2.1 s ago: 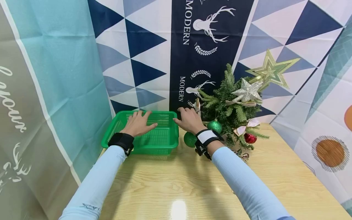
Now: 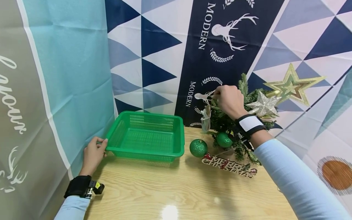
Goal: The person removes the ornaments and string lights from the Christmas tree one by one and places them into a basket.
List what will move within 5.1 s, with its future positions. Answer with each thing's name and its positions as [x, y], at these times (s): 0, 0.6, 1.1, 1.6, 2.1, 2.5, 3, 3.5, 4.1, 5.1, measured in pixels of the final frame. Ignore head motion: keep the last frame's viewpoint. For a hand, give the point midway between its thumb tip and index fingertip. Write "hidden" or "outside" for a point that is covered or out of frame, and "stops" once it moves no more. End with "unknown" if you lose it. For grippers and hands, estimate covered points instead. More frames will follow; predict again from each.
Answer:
wooden snowman ornament: [206, 119] [207, 115] [206, 115] [207, 114] [196, 117] [200, 120] [197, 125] [189, 125] [187, 127] [186, 130]
right hand: [220, 95] [220, 94] [219, 96] [216, 94] [211, 96] [209, 98] [205, 102] [202, 105] [199, 105] [193, 108]

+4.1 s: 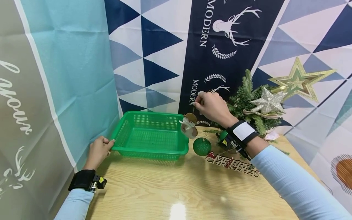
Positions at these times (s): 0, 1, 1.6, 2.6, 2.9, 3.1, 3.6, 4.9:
wooden snowman ornament: [189, 126] [189, 130] [185, 131] [176, 134] [177, 135] [176, 136] [165, 142] [148, 144]
right hand: [201, 104] [195, 107] [192, 109] [184, 113] [182, 114] [180, 116] [171, 122] [151, 129]

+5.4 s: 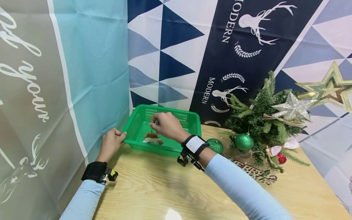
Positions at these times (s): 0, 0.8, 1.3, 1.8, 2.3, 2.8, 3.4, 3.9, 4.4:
wooden snowman ornament: [153, 139] [145, 139] stops
right hand: [157, 126] [150, 129] [159, 134] [209, 132] [223, 131] [229, 135] [230, 136] [233, 132] [234, 127]

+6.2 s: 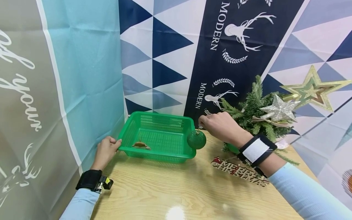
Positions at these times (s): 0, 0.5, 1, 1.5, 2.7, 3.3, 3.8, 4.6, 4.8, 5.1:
green glitter ball ornament: [196, 140] [195, 142] [191, 144] [186, 146] [180, 146] [174, 145] [170, 143] [168, 143] [167, 143] [165, 143]
right hand: [209, 124] [207, 124] [204, 128] [200, 128] [193, 129] [186, 128] [183, 127] [180, 129] [179, 130] [176, 131]

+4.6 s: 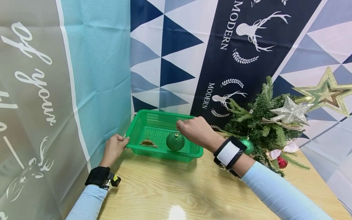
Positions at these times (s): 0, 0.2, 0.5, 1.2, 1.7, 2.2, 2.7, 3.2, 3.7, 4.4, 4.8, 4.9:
green glitter ball ornament: [175, 142] [174, 141] [172, 141] [167, 144] [163, 144] [162, 145] [166, 145] stops
flat wooden ornament with ribbon: [282, 124] [282, 124] [282, 124] [282, 124] [282, 124] [282, 124] [282, 124] [282, 124] [281, 124] [277, 121] [279, 117] [279, 114]
right hand: [188, 129] [187, 129] [184, 130] [178, 134] [171, 136] [173, 137] [182, 143] [244, 127] [296, 127] [292, 127] [294, 121] [294, 119]

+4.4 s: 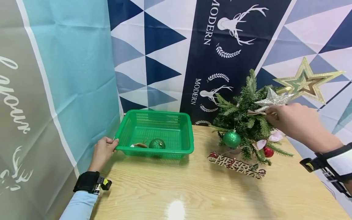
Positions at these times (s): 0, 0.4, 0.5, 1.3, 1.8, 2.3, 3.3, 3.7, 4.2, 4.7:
flat wooden ornament with ribbon: [261, 113] [263, 109] [262, 106] [238, 109] [230, 112] [222, 112] [211, 117] [208, 119] [206, 122] [202, 124]
right hand: [275, 118] [276, 113] [276, 111] [249, 112] [242, 114] [233, 115] [221, 120] [218, 122] [216, 124] [212, 125]

